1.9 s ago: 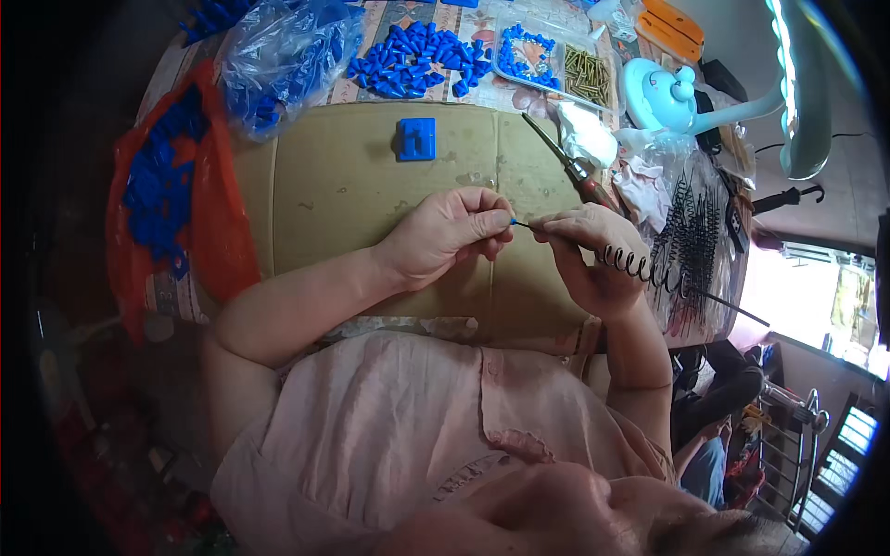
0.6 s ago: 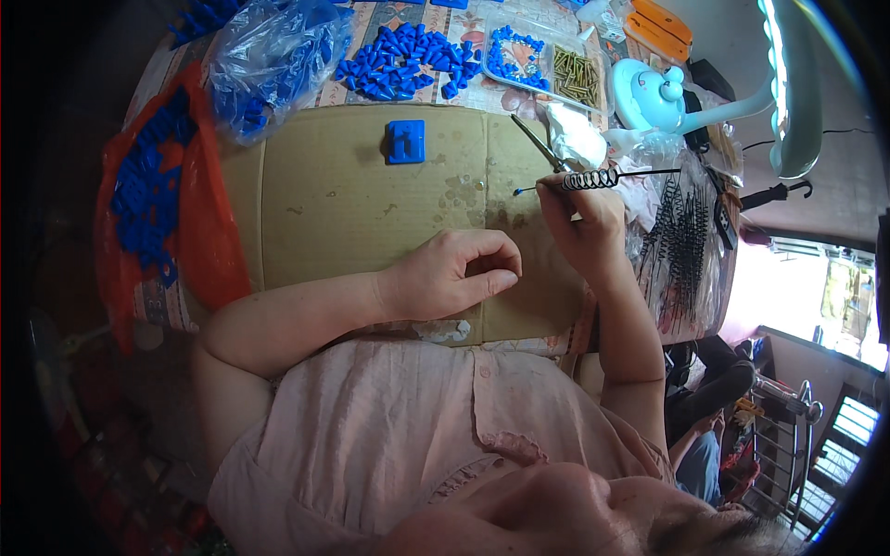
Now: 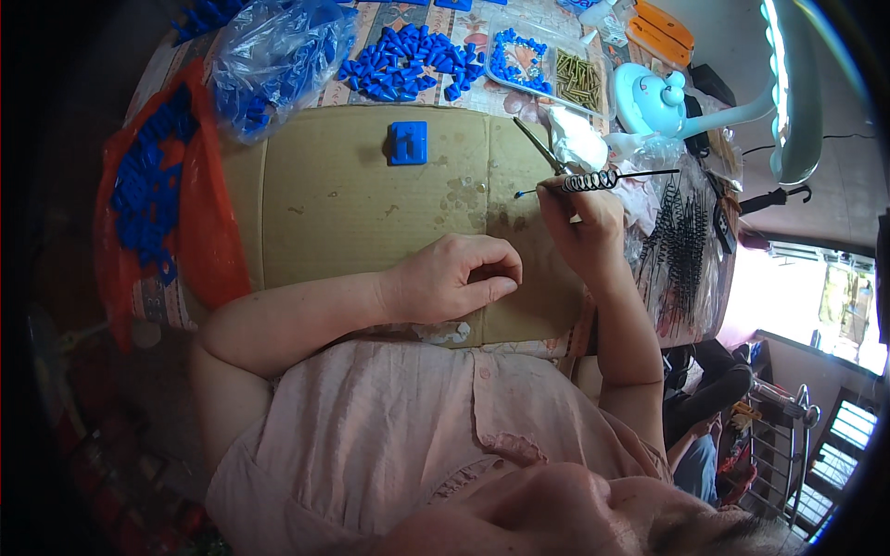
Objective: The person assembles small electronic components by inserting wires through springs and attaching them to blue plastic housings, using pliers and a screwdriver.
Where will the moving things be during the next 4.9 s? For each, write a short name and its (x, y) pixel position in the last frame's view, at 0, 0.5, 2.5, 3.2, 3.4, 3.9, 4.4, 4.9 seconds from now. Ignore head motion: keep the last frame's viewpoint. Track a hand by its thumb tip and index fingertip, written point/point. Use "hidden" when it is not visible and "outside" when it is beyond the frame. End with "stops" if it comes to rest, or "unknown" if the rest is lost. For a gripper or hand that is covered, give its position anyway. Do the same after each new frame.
left hand: (509, 286)/(509, 278) (510, 285)/(512, 278) (509, 286)/(513, 277) (507, 288)/(513, 278) (507, 288)/(513, 278) (507, 289)/(513, 279) (507, 288)/(513, 278) (517, 252)/(523, 229)

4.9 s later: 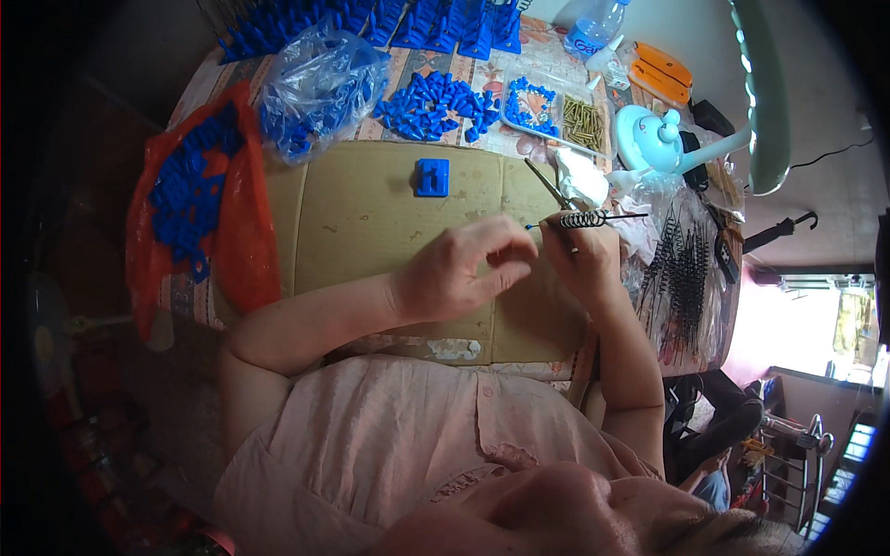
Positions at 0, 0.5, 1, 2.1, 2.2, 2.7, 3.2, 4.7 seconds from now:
black coiled wire with blue tip: (583, 220) (579, 212) (584, 211) (569, 206) (569, 204) (545, 170) (550, 178) (551, 181)
small blue plastic cone connector: hidden hidden hidden hidden hidden (561, 92) (584, 116) (587, 151)
left hand: (524, 274)/(529, 254) (584, 236)/(591, 201) (585, 230)/(586, 200) (438, 112)/(433, 108) (441, 108)/(437, 102) (555, 87)/(565, 79) (570, 110)/(579, 98) (563, 150)/(616, 118)
right hand: (544, 230)/(553, 230) (544, 231)/(551, 225) (561, 227)/(568, 207) (546, 220)/(562, 213) (545, 217)/(561, 211) (532, 197)/(545, 182) (533, 202)/(547, 189) (535, 203)/(550, 190)

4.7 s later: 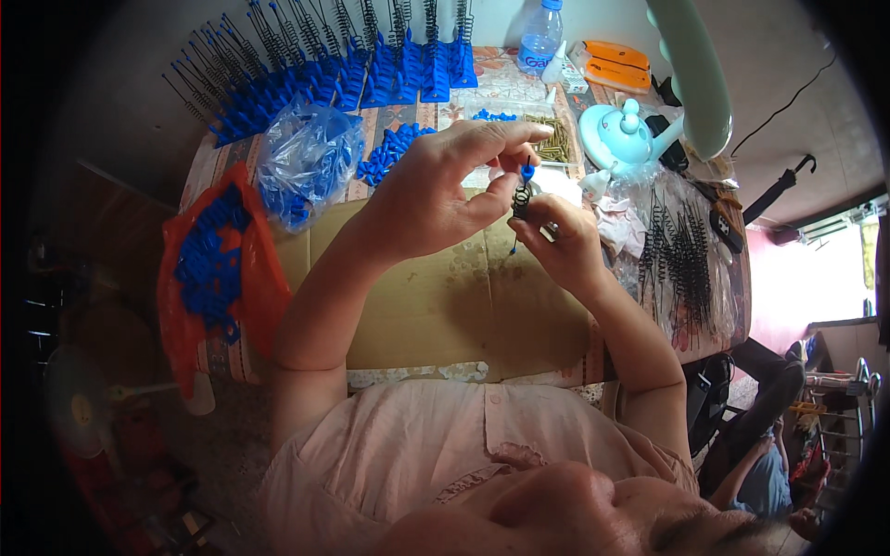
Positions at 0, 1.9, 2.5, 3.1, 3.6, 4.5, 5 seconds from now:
left hand: (508, 176)/(544, 134) (528, 194)/(529, 173) (525, 200)/(530, 179) (535, 196)/(531, 179) (531, 185)/(532, 167) (522, 204)/(530, 181) (531, 201)/(523, 180)

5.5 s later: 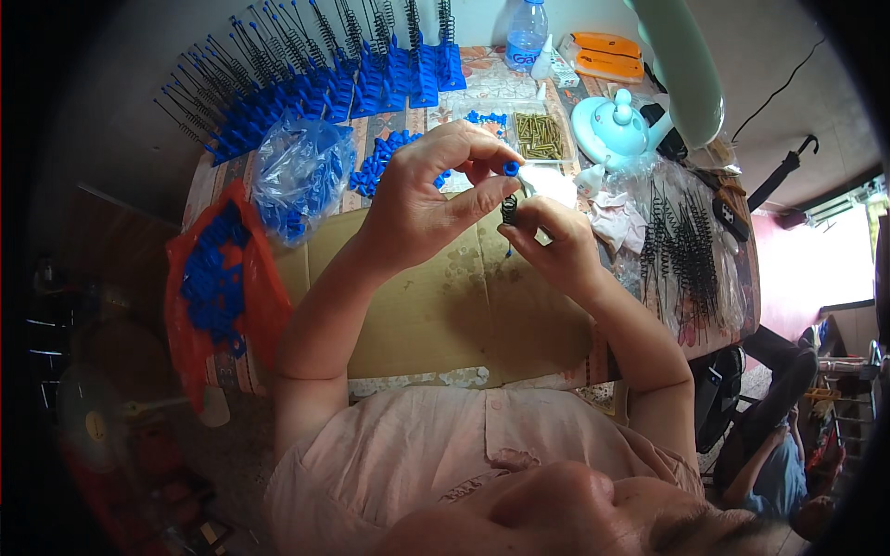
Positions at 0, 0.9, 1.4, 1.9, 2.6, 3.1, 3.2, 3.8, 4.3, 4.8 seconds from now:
small blue plastic cone connector: (512, 170) (515, 184) (511, 168) (514, 172) (516, 185) (512, 172) (510, 169) (514, 170) (517, 184) (521, 185)
left hand: (510, 191)/(510, 163) (513, 206)/(515, 185) (515, 192)/(509, 170) (516, 193)/(512, 171) (511, 203)/(509, 183) (515, 194)/(504, 174) (514, 190)/(505, 170) (514, 190)/(508, 168) (511, 201)/(508, 183) (520, 203)/(510, 184)

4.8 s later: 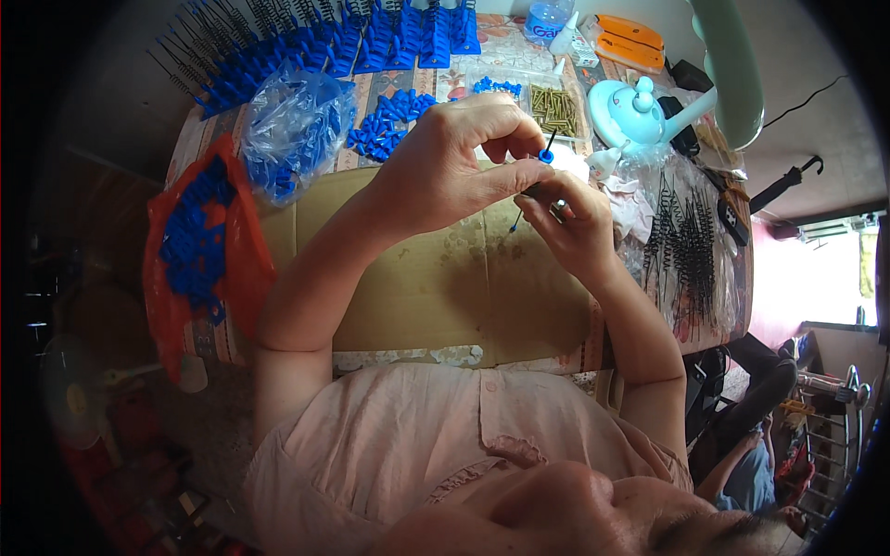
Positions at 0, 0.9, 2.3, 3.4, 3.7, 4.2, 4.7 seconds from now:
small blue plastic cone connector: (545, 157) (558, 170) (552, 171) (552, 172) (550, 171) stops
left hand: (541, 176)/(533, 155) (550, 189)/(550, 163) stops

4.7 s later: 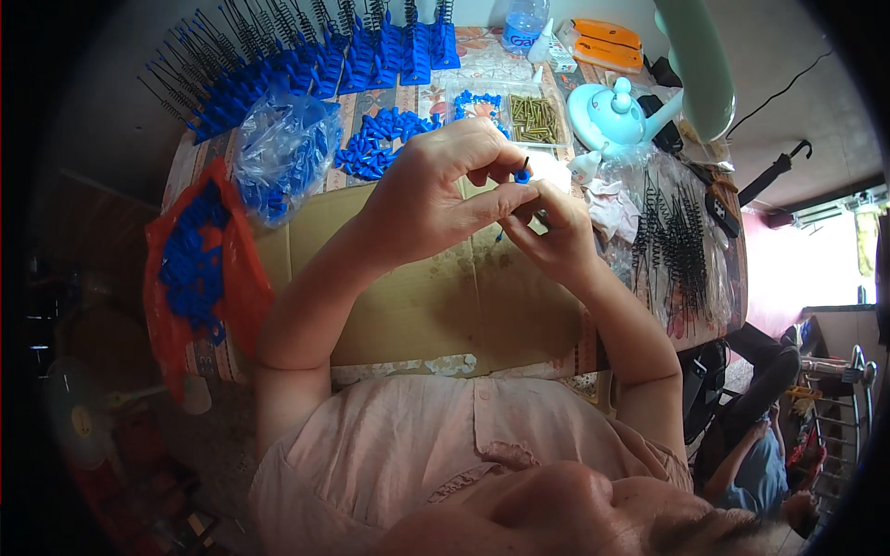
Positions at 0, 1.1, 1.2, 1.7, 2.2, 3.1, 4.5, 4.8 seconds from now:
black coiled wire with blue tip: (513, 203) (513, 204) (513, 204) (511, 206) (494, 169) (520, 253) (510, 256) (508, 256)
small blue plastic cone connector: (523, 175) (520, 182) (519, 181) (517, 182) (465, 121) hidden (485, 213) (485, 212)
left hand: (523, 197)/(521, 173) (517, 199)/(518, 178) (519, 199)/(517, 178) (515, 198)/(512, 179) (469, 118)/(478, 117) (463, 225)/(473, 225) (363, 217)/(364, 207) (360, 219)/(363, 206)
right hand: (497, 218)/(513, 209) (501, 217)/(515, 210) (501, 218)/(514, 210) (497, 222)/(509, 207) (529, 183)/(524, 161) (494, 251)/(484, 227) (510, 241)/(492, 227) (513, 237)/(492, 222)

